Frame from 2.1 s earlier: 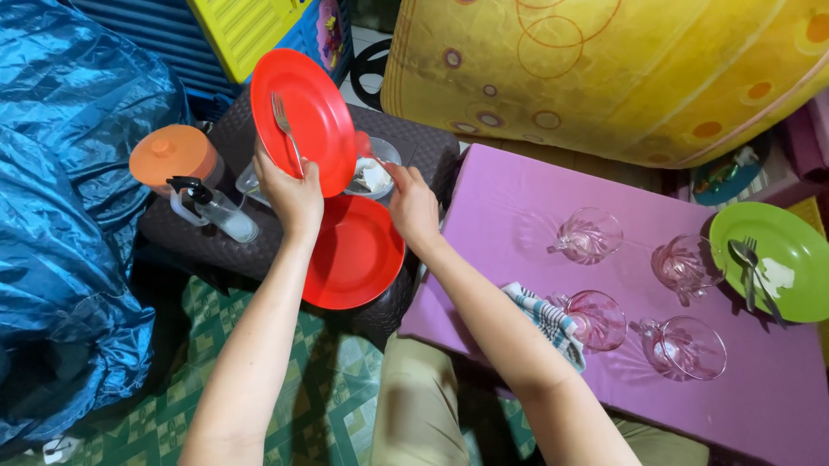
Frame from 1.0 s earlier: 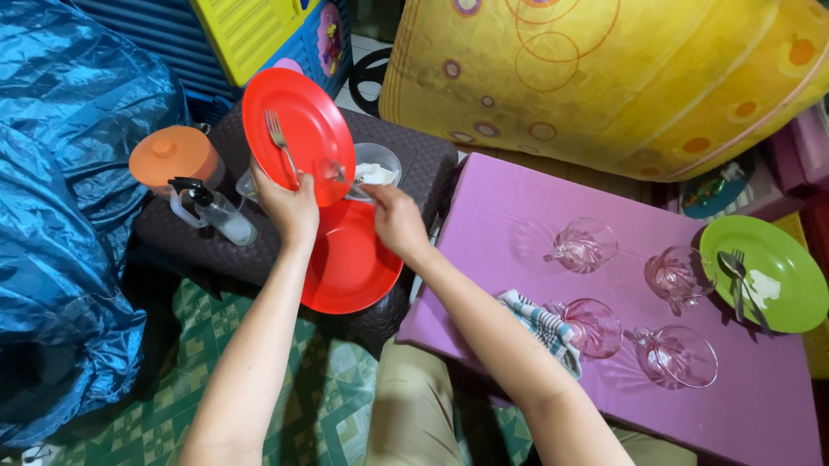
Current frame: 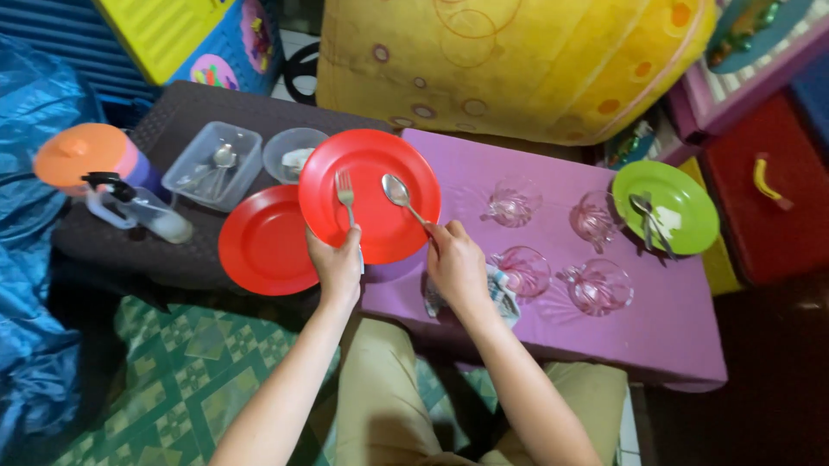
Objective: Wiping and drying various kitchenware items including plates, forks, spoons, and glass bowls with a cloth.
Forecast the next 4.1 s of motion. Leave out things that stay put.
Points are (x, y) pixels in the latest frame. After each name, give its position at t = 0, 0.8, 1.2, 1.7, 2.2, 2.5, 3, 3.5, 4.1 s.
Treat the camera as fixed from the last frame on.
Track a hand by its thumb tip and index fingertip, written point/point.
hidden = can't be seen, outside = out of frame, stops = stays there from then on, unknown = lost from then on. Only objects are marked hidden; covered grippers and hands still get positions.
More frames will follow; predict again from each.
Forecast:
red plastic plate: (369, 195) (424, 214) (427, 218) stops
metal fork: (350, 212) (404, 218) (410, 229) (411, 233) (405, 237) (416, 229) (467, 282) (506, 241) hidden
metal spoon: (409, 207) (448, 226) stops
white and teal checked cloth: (499, 293) (499, 293) (499, 293) (454, 281) (482, 280) (511, 287) (547, 293) (581, 259) (507, 248)
left hand: (360, 223)/(320, 200) (407, 233)/(377, 217) (408, 240)/(371, 224) (407, 263)/(380, 254) (393, 261)/(388, 248) (398, 264)/(397, 253) (486, 330)/(480, 313) (500, 277)/(515, 276) (530, 302)/(527, 320)
right hand: (432, 245)/(426, 232) (451, 265)/(451, 261) (447, 279)/(464, 248) (461, 308)/(467, 293) (503, 318)/(517, 304) (546, 319)/(554, 314) (615, 307)/(622, 282) (628, 281)/(665, 246) (562, 265)/(566, 233)

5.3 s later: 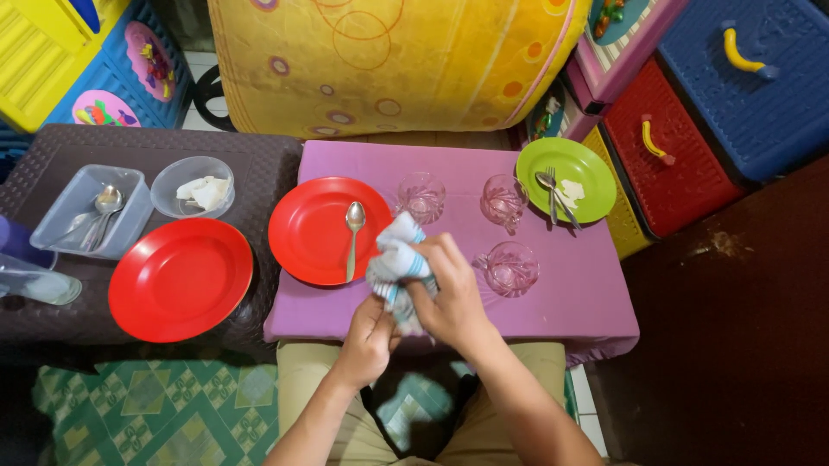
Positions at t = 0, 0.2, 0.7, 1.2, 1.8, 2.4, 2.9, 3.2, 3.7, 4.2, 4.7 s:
metal fork: hidden hidden hidden (406, 252) (414, 271) (422, 289) (409, 309) (428, 298) (411, 297) hidden hidden
white and teal checked cloth: (402, 268) (402, 270) (395, 283) (512, 218) (432, 251) (465, 220) (447, 255) (465, 243) (463, 254) (472, 258) (487, 249)
left hand: (397, 310)/(400, 318) (402, 317)/(394, 336) (398, 315)/(411, 320) (395, 280)/(421, 280) (417, 307)/(413, 333) (418, 314)/(436, 307) (415, 309)/(429, 317) (416, 317)/(434, 317) (411, 303)/(431, 306) (439, 320)/(449, 332) (458, 308)/(470, 315)
right hand: (419, 274)/(406, 252) (421, 277)/(406, 253) (403, 289)/(397, 270) (520, 217)/(521, 210) (455, 260)/(445, 231) (477, 224)/(461, 205) (427, 271)/(441, 248) (454, 246)/(466, 217) (453, 262)/(463, 241) (437, 271)/(457, 253) (460, 262)/(472, 247)

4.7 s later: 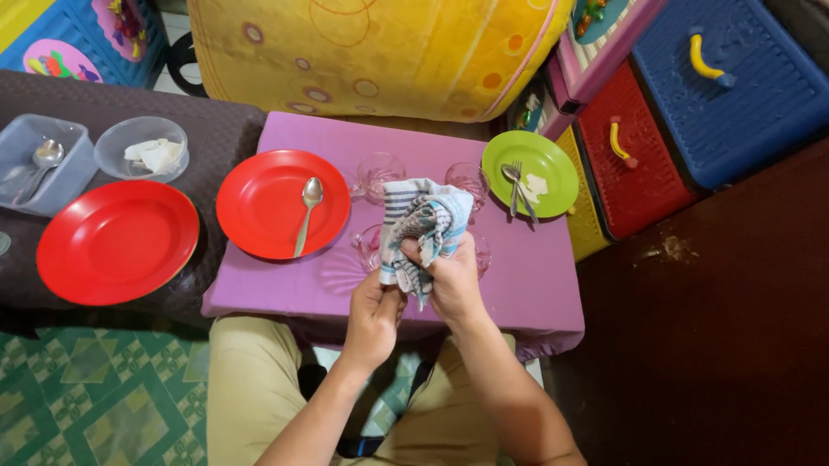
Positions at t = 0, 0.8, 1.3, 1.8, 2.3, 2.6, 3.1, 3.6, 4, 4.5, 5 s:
metal fork: hidden hidden (386, 275) (351, 229) (355, 245) (357, 255) (340, 208) (353, 205) (412, 201) (431, 225) (391, 290)
white and teal checked cloth: (424, 229) (425, 245) (435, 228) (463, 222) (426, 236) (425, 244) (412, 254) (442, 244) (424, 251) (410, 262) (447, 254)
left hand: (396, 289)/(406, 296) (383, 283)/(396, 299) (377, 293)/(395, 298) (333, 249)/(355, 261) (367, 275)/(381, 288) (342, 266)/(325, 288) (365, 247)/(374, 201) (355, 231)/(376, 247) (371, 284)/(384, 277) (373, 281)/(387, 299) (374, 306)/(386, 324)
right hand: (395, 240)/(409, 226) (400, 256)/(417, 232) (422, 217)/(433, 203) (479, 210)/(467, 200) (409, 227)/(425, 210) (408, 236)/(419, 213) (413, 237)/(417, 223) (449, 234)/(463, 232) (389, 249)/(399, 247) (382, 259)/(392, 245) (442, 235)/(457, 242)

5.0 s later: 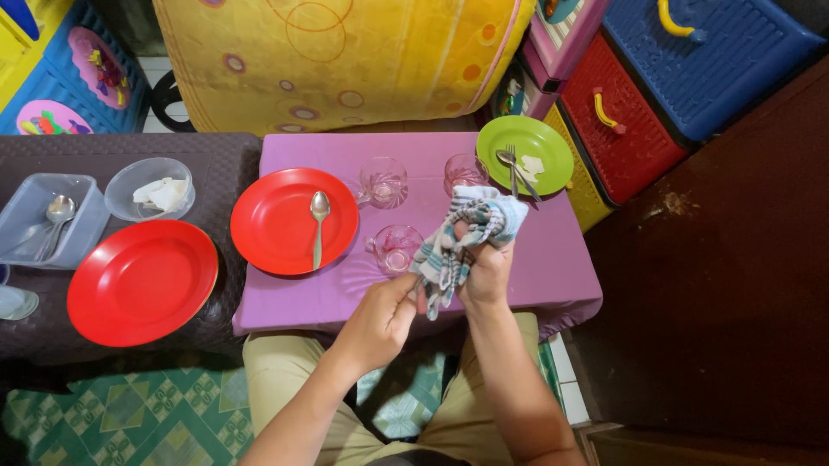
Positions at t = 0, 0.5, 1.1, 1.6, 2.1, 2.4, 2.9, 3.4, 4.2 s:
metal fork: (422, 280) (422, 271) (433, 200) (418, 226) (404, 251) (398, 245) (357, 209) (461, 203) (429, 276)
white and teal checked cloth: (468, 238) (481, 228) (425, 250) (449, 235) (467, 228) (475, 233) (451, 244) (454, 235) (483, 234)
left hand: (409, 297)/(422, 313) (406, 295)/(411, 313) (400, 288)/(416, 279) (407, 309)/(414, 301) (372, 296)/(372, 299) (337, 317)/(384, 249) (369, 208)/(406, 215) (424, 273)/(437, 282) (418, 292)/(411, 313)
right hand: (460, 221)/(476, 225) (479, 207)/(493, 211) (399, 264)/(407, 245) (433, 226)/(451, 230) (452, 212)/(473, 216) (475, 202)/(480, 211) (456, 220)/(461, 230) (435, 238)/(440, 232) (478, 216)/(489, 212)

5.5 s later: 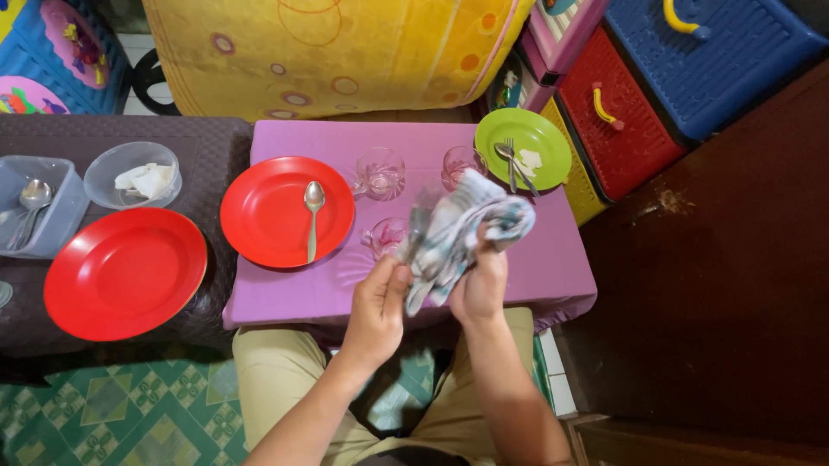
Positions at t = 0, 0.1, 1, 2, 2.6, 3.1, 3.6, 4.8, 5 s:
metal fork: (405, 251) (444, 216) (394, 284) (389, 230) (402, 277) (366, 273) (389, 252) (310, 216) (291, 198)
white and teal checked cloth: (462, 233) (438, 254) (454, 259) (436, 250) (450, 246) (435, 260) (446, 241) (433, 276) (422, 283)
left hand: (401, 269)/(417, 286) (413, 280)/(439, 283) (372, 299)/(369, 316) (390, 264)/(399, 294) (393, 290)/(388, 315) (389, 279)/(400, 236) (398, 267)/(408, 292) (307, 241)/(335, 242) (289, 225)/(321, 223)
right hand: (483, 215)/(470, 219) (413, 252)/(423, 242) (437, 260)/(435, 247) (423, 262)/(427, 241) (441, 233)/(449, 228) (431, 239)/(441, 243) (443, 236)/(451, 237) (425, 272)/(440, 263) (413, 275)/(429, 266)

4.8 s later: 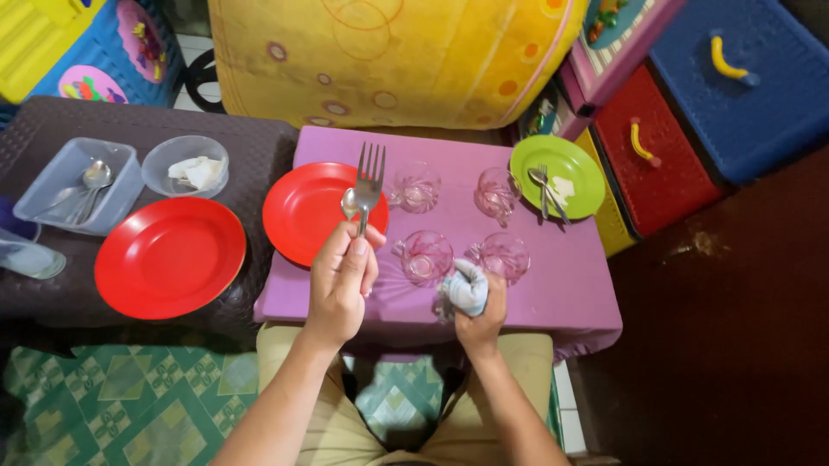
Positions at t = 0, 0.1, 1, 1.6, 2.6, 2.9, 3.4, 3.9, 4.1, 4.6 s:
metal fork: (364, 217) (352, 199) (114, 151) (58, 181) (91, 190) stops
metal spoon: (348, 211) (348, 211) (348, 211) (348, 211) (348, 211) (348, 211) (350, 216) (341, 198) (359, 186) (441, 233)
left hand: (359, 241)/(383, 245) (347, 223)/(374, 225) (116, 175)/(115, 152) (88, 195)/(90, 190) (230, 229)/(228, 218) (326, 267)/(326, 255) (357, 242)/(342, 240) (345, 223)/(337, 232) (350, 219)/(362, 213) (433, 271)/(451, 242)
right hand: (456, 284)/(472, 277) (444, 286)/(461, 279) (459, 295)/(469, 281) (463, 285)/(467, 271) (453, 292)/(467, 285) (453, 291)/(463, 283) (449, 289)/(461, 284) (447, 288)/(460, 285) (457, 293)/(461, 282) (485, 293)/(508, 259)

